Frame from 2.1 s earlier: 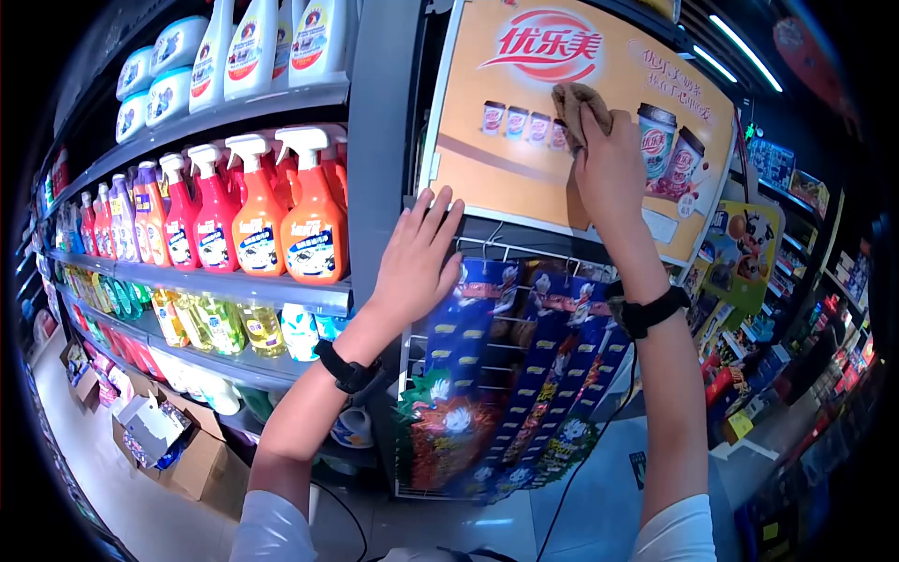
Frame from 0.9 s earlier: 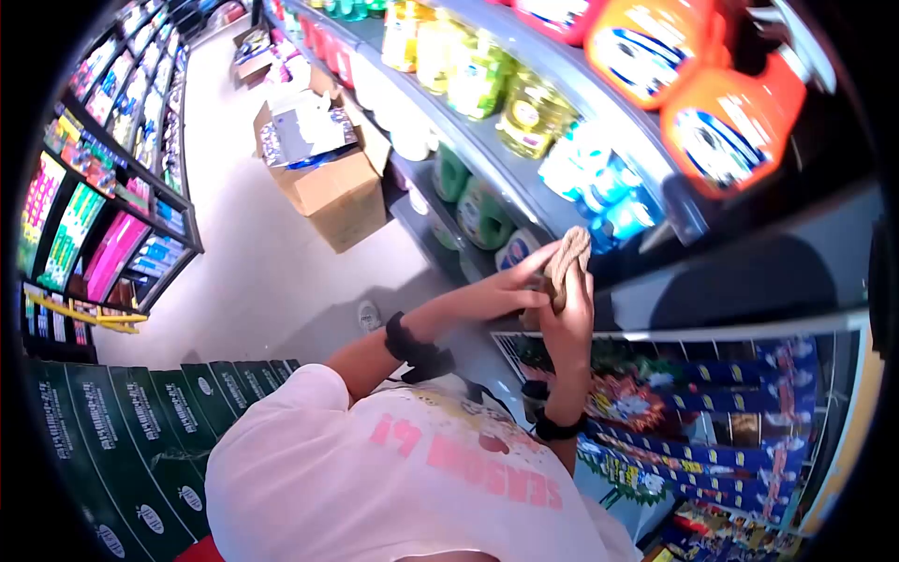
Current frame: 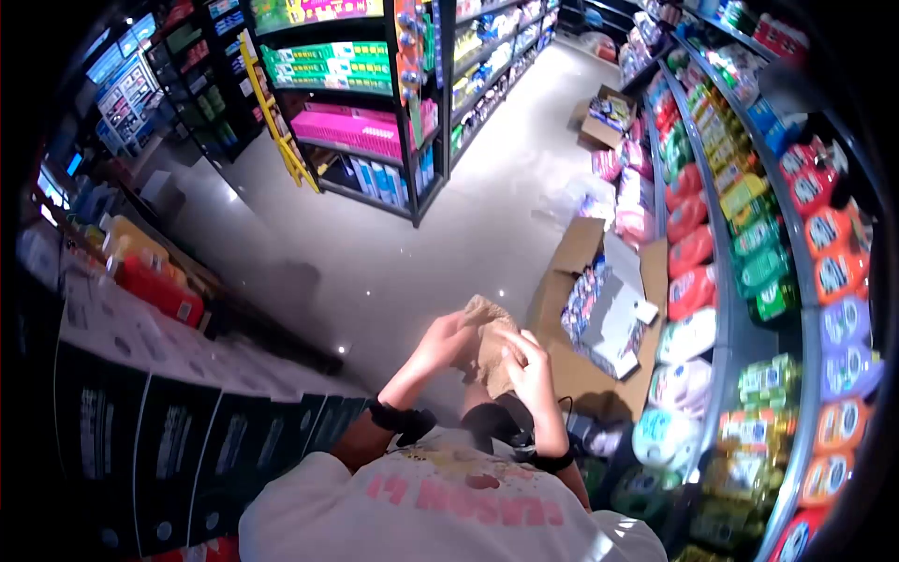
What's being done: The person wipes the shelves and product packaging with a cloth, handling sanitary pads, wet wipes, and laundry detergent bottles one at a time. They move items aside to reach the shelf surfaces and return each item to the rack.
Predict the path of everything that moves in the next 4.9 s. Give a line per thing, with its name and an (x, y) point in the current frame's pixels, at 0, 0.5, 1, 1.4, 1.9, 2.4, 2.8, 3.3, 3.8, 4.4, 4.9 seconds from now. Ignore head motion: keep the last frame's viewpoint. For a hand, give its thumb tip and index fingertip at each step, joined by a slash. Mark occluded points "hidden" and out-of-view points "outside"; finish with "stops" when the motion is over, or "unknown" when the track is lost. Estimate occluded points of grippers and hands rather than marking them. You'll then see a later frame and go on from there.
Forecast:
brown cleaning cloth: (486, 337) (445, 164) (411, 92) (470, 82) (463, 10) (449, 12) outside outside outside outside outside
left hand: (475, 323)/(484, 322) (430, 145)/(438, 152) (400, 91)/(397, 82) (463, 76)/(472, 69) (472, 15)/(467, 5) (460, 18)/(450, 12) outside outside outside outside (464, 2)/outside
right hand: (506, 349)/(499, 330) (461, 160)/(452, 152) (428, 90)/(419, 84) (478, 92)/(481, 81) (471, 20)/(467, 9) (454, 16)/(448, 5) outside outside outside outside outside

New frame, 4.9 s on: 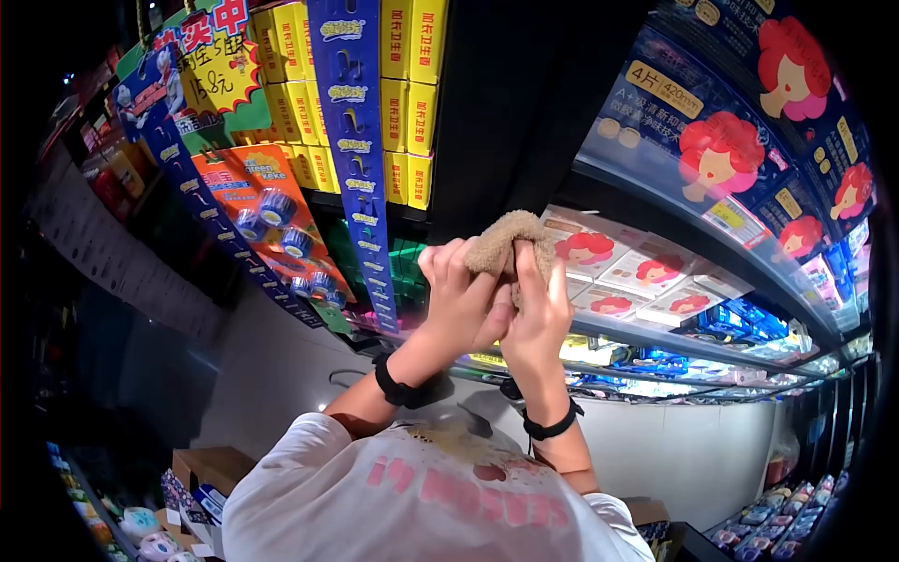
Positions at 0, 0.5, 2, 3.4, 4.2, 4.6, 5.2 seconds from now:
brown cleaning cloth: (511, 249) (509, 264) (465, 226) (484, 203) (463, 236) (510, 81) (459, 285)
left hand: (507, 292)/(504, 249) (500, 302)/(496, 270) (461, 269)/(461, 235) (472, 248)/(461, 226) (462, 268)/(459, 247) (485, 149)/(482, 116) (440, 307)/(455, 284)
right hand: (512, 279)/(517, 234) (497, 293)/(508, 258) (461, 271)/(469, 224) (470, 242)/(487, 203) (457, 262)/(471, 226) (479, 147)/(522, 78) (474, 322)/(471, 290)

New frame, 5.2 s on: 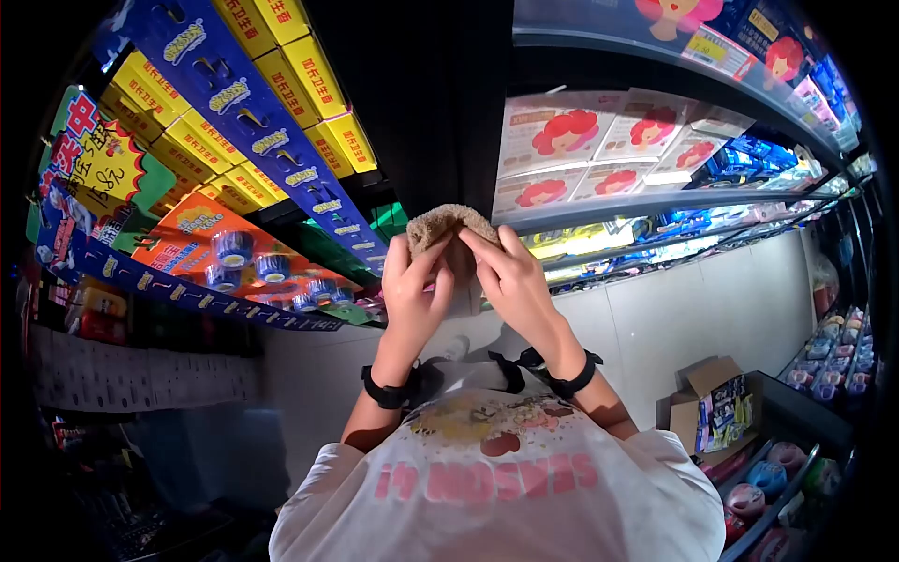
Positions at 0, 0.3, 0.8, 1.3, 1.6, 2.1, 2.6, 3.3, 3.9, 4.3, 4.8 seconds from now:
brown cleaning cloth: (449, 228) (478, 243) (511, 225) (607, 214) (595, 216) (661, 206) (727, 201) (774, 202) (808, 203) (803, 199) (811, 206)
left hand: (440, 259)/(445, 229) (475, 267)/(483, 239) (516, 261)/(508, 224) (592, 244)/(598, 220) (594, 240)/(590, 212) (661, 225)/(656, 197) (728, 216)/(726, 196) (776, 213)/(776, 199) (808, 213)/(809, 201) (802, 212)/(801, 194) (808, 207)/(808, 197)
right hand: (482, 258)/(464, 228) (501, 264)/(490, 238) (522, 252)/(516, 223) (612, 237)/(611, 207) (605, 241)/(601, 209) (668, 229)/(665, 204) (733, 219)/(731, 200) (774, 219)/(776, 201) (809, 216)/(809, 203) (807, 209)/(807, 197) (814, 205)/(811, 197)

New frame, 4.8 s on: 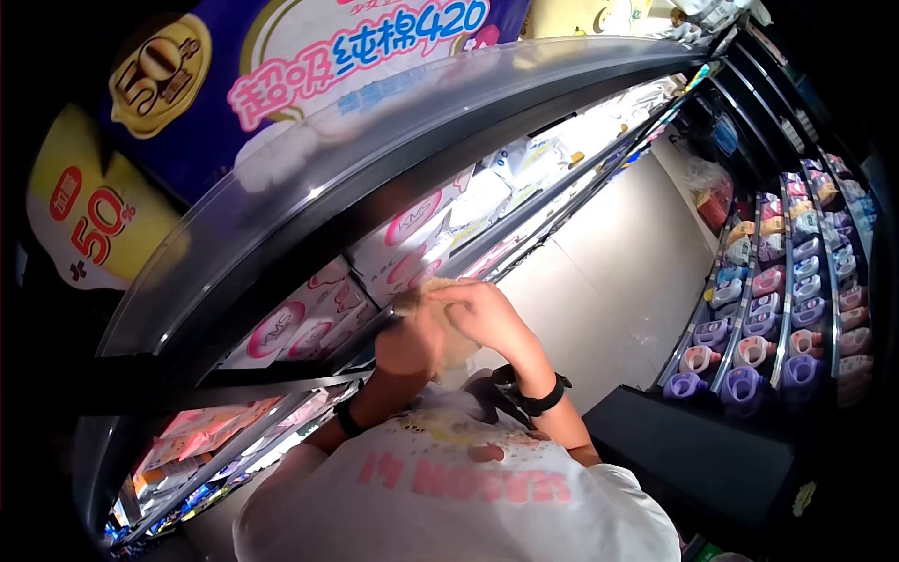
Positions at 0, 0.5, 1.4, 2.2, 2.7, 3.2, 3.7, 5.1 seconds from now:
brown cleaning cloth: (442, 316) (501, 247) (395, 323) (426, 176) (336, 242) (571, 91) (612, 96) (702, 135)
left hand: (433, 323)/(424, 295) (507, 271)/(497, 240) (412, 337)/(396, 319) (495, 243)/(401, 174) (439, 257)/(323, 220) (579, 155)/(579, 96) (618, 146)/(623, 86) (700, 143)/(702, 128)
right hand: (455, 303)/(432, 290) (528, 263)/(511, 239) (424, 327)/(402, 310) (483, 240)/(449, 144) (409, 296)/(347, 215) (590, 144)/(589, 77) (618, 133)/(618, 88) (703, 147)/(704, 131)

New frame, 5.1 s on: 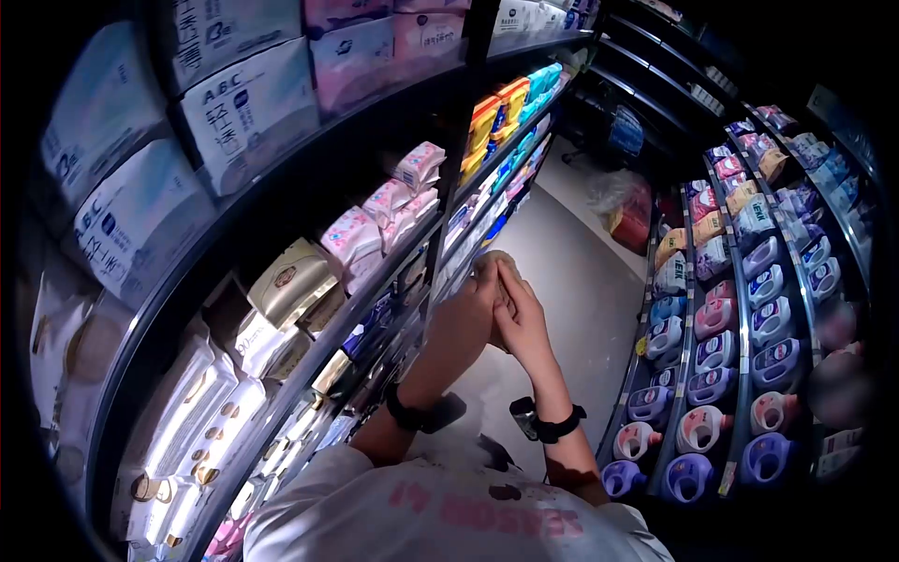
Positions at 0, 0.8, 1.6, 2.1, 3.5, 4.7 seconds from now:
brown cleaning cloth: (493, 274) (453, 201) (491, 158) (489, 167) (470, 114) (468, 111)
left hand: (488, 298)/(489, 258) (469, 216)/(456, 193) (495, 123)/(483, 102) (486, 123)/(475, 106) (485, 140)/(478, 114) (484, 150)/(483, 126)
right hand: (500, 298)/(500, 258) (468, 223)/(451, 199) (482, 178)/(474, 143) (485, 178)/(476, 158) (482, 104)/(462, 106) (475, 104)/(462, 100)

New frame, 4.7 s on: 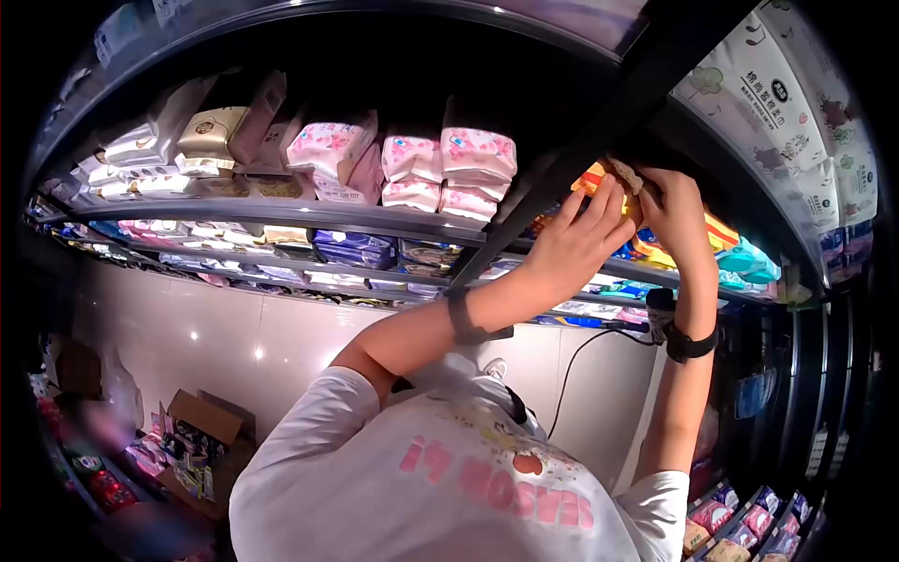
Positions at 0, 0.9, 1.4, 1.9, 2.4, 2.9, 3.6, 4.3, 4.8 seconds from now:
brown cleaning cloth: (627, 177) (514, 246) (540, 256) (527, 283) (555, 254) (570, 271) (581, 290) (595, 316) (594, 295)
pink and white sanitary pad pack: (478, 152) (479, 157) (474, 246) (477, 235) (497, 277) (516, 295) (530, 312) (526, 298) (523, 311)
left hand: (599, 238)/(625, 211) (486, 181)/(457, 85) (492, 287)/(442, 186) (521, 295)/(468, 221) (523, 323)/(477, 245) (539, 334)/(488, 256) (537, 349)/(521, 271) (545, 349)/(517, 256) (529, 331)/(536, 273)
right hand: (642, 177)/(635, 159) (547, 271)/(530, 223) (539, 284)/(535, 230) (524, 310)/(530, 253) (542, 253)/(547, 217) (569, 278)/(555, 236) (582, 296)/(567, 259) (580, 331)/(588, 277) (561, 314)/(580, 278)

